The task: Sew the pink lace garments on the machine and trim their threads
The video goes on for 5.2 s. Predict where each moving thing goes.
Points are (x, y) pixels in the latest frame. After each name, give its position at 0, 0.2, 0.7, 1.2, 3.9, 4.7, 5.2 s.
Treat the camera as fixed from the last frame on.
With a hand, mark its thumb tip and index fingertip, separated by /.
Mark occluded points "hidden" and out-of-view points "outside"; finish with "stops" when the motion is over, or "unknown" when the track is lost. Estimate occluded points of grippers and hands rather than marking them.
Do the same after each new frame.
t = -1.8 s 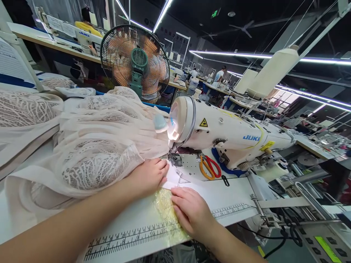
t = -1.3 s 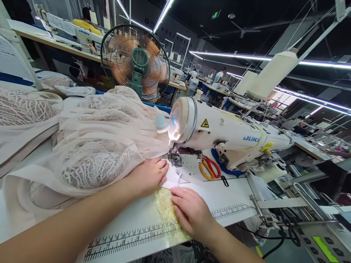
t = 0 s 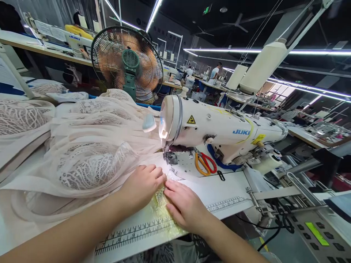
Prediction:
pink lace garment: (94, 169) (98, 168) (101, 166) (97, 163) (112, 134) stops
pink lace garment: hidden hidden hidden hidden (117, 193) (111, 206) (107, 215)
left hand: (157, 184)/(162, 183) (155, 183)/(160, 184) (149, 176)/(161, 173) (147, 166)/(159, 164) unknown
right hand: (169, 205)/(162, 194) (169, 205)/(163, 195) (170, 205)/(163, 195) (170, 204)/(163, 196) (147, 202)/(146, 191) (145, 206)/(144, 195) (145, 210)/(144, 197)

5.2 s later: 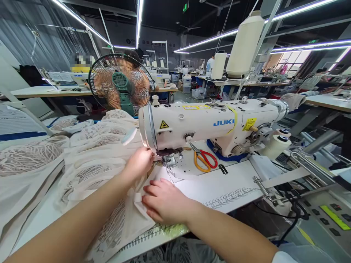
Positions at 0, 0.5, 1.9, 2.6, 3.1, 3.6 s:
pink lace garment: (112, 223) (117, 225) (121, 217) (120, 217) (102, 204) (99, 198)
left hand: (156, 157)/(156, 159) (158, 179)/(163, 173) (158, 177)/(161, 171) (156, 173)/(159, 169) (159, 193)/(169, 184) (154, 183)/(166, 179)
right hand: (145, 214)/(145, 203) (154, 210)/(155, 201) (170, 192)/(166, 191) (169, 193)/(165, 188) stops

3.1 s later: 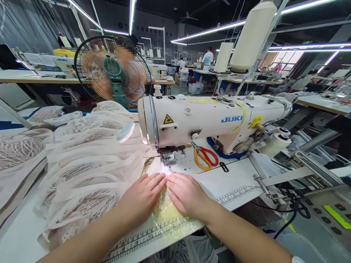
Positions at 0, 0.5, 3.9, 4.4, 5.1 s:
pink lace garment: (93, 208) (88, 202) (92, 139) stops
pink lace garment: hidden hidden (50, 196) (42, 197) (54, 183)
left hand: (158, 194)/(169, 184) (153, 183)/(166, 178) unknown
right hand: (169, 194)/(164, 186) (169, 194)/(166, 188) (163, 183)/(159, 183) (170, 200)/(164, 191) (171, 203)/(164, 191)

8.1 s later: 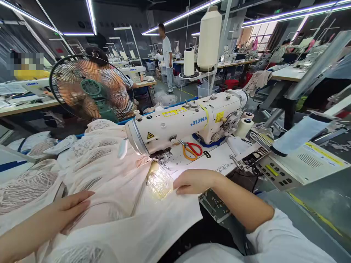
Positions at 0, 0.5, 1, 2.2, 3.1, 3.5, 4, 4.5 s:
pink lace garment: (104, 247) (111, 232) (122, 226) (123, 225) (120, 219) (117, 213) (104, 205) (103, 194)
right hand: (177, 194)/(181, 198) (158, 191)/(158, 187) (152, 195)/(149, 182) (163, 187)/(159, 182) stops

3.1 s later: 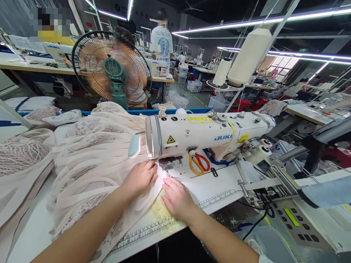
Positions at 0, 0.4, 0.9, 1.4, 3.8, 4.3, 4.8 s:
red and orange scissors: (199, 163) (199, 163) (199, 163) (199, 163) (193, 170) (198, 224) (177, 212)
pink lace garment: (107, 223) (106, 215) (95, 202) (97, 188) (96, 202) (37, 260) outside
left hand: (156, 174)/(156, 169) (157, 170)/(155, 170) (153, 181)/(163, 178) (151, 172)/(161, 172) (140, 162)/(143, 167) (104, 260)/(118, 250) outside/(19, 247)
right hand: (163, 196)/(160, 187) (162, 196)/(160, 185) (164, 195)/(161, 185) (164, 194)/(161, 187) (188, 170)/(191, 166) (181, 231)/(193, 228) (165, 221)/(173, 220)

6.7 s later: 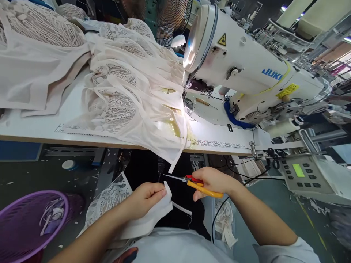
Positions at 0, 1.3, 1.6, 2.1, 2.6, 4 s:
red and orange scissors: (197, 186) (180, 188) (184, 189) (190, 199) (196, 196) (187, 196)
pink lace garment: (121, 208) (137, 197) (135, 197) (131, 201) (132, 199) (140, 196)
left hand: (169, 191)/(163, 205) (179, 204)/(181, 213) (171, 192)/(171, 197) (164, 186)/(159, 181) (160, 191)/(159, 190) (172, 188)/(167, 202)
right hand: (189, 204)/(202, 186) (178, 195)/(183, 190) (181, 197)/(185, 191) (178, 204)/(184, 197) (182, 198)/(187, 195) (174, 198)/(180, 193)

